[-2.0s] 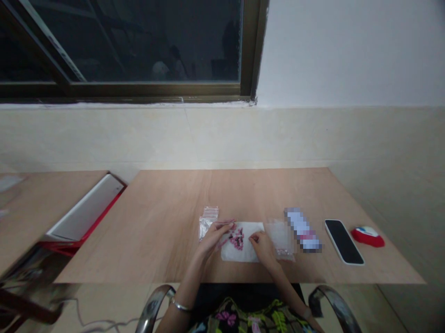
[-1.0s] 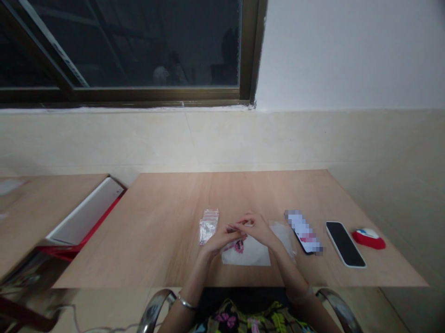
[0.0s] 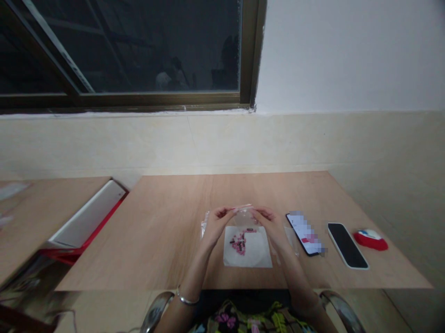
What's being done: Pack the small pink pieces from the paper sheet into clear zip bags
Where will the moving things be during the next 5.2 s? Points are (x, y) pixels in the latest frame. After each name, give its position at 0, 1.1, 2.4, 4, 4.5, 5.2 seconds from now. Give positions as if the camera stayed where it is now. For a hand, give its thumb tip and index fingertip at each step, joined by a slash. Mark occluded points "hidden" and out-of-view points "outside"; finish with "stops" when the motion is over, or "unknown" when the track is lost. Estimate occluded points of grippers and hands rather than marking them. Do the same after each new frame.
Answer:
clear zip bag: (244, 218) (247, 220) (244, 226) (210, 236) stops
left hand: (237, 212)/(238, 211) (242, 215)/(242, 215) (241, 216)/(241, 220) (202, 227)/(202, 225) (209, 234)/(207, 227) (219, 234)/(220, 227)
right hand: (253, 212)/(250, 211) (251, 215)/(248, 214) (245, 217)/(243, 217) (229, 207)/(228, 207) unknown

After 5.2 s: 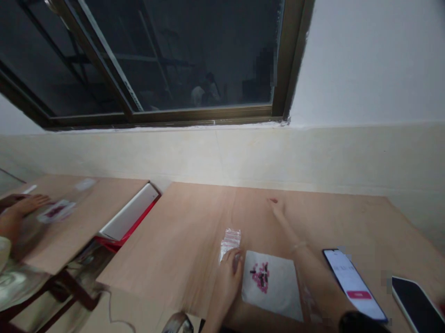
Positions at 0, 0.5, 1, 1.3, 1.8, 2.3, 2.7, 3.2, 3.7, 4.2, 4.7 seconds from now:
clear zip bag: hidden hidden hidden (320, 284) (322, 286) (287, 275) (275, 270) (271, 274) (263, 256) (252, 249) (267, 252)
left hand: (240, 260)/(242, 251) (268, 258)/(270, 251) (270, 267)/(273, 260) (270, 267)/(272, 263) (270, 272)/(274, 267) (293, 293)/(285, 254) (278, 283)/(280, 254) (281, 291)/(284, 258) (272, 269)/(267, 242) (260, 255)/(256, 239) (273, 266)/(269, 239)
right hand: (267, 198)/(267, 200) (278, 261)/(278, 263) (314, 290)/(308, 276) (325, 316)/(319, 289) (325, 299)/(320, 295) (299, 289)/(294, 284) (290, 279)/(287, 272) (278, 280)/(274, 264) (289, 258)/(280, 251) (280, 277)/(277, 276) (283, 252)/(280, 247)

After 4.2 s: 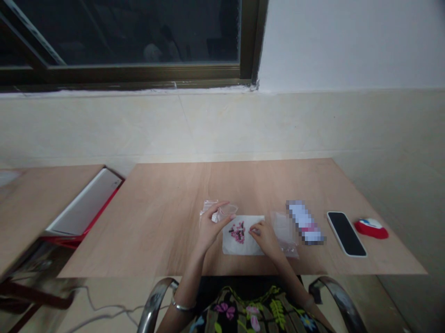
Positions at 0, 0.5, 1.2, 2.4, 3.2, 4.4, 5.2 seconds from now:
clear zip bag: (226, 213) (239, 212) (230, 199) (238, 202) (235, 204) (239, 206) (235, 206)
left hand: (233, 216)/(229, 204) (245, 222)/(240, 202) (234, 195)/(232, 185) (245, 210)/(240, 192) (241, 207)/(235, 191) (245, 213)/(241, 196) (239, 208)/(236, 194)
right hand: (252, 232)/(250, 232) (251, 208)/(249, 205) (247, 223)/(242, 219) (259, 198)/(254, 195) (246, 230)/(245, 228) (253, 204)/(252, 202) (246, 227)/(244, 226)

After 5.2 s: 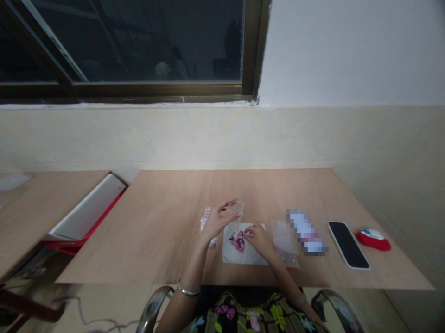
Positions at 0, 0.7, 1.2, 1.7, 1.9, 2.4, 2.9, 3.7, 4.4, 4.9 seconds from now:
right hand: (246, 235)/(245, 233) (253, 209)/(251, 207) (248, 212)/(247, 209) (243, 233)/(241, 232) (243, 233)/(241, 233) (249, 212)/(248, 211) (248, 207)/(244, 205) (237, 233)/(235, 234) (248, 207)/(247, 209) (249, 213)/(247, 212)

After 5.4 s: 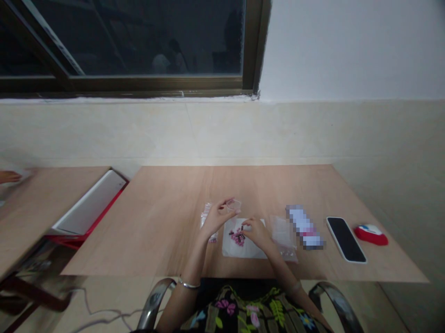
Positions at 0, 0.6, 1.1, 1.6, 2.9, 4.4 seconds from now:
clear zip bag: (234, 207) (234, 209) (236, 209) (238, 212) (238, 217) (217, 232)
left hand: (239, 211)/(236, 198) (238, 216)/(235, 201) (239, 214)/(235, 201) (234, 205)/(233, 205) (234, 207)/(235, 207) (213, 219)/(213, 227)
right hand: (243, 230)/(242, 226) (248, 210)/(249, 206) (245, 212)/(242, 200) (243, 209)/(238, 205) (240, 208)/(237, 208) (226, 216)/(220, 223)

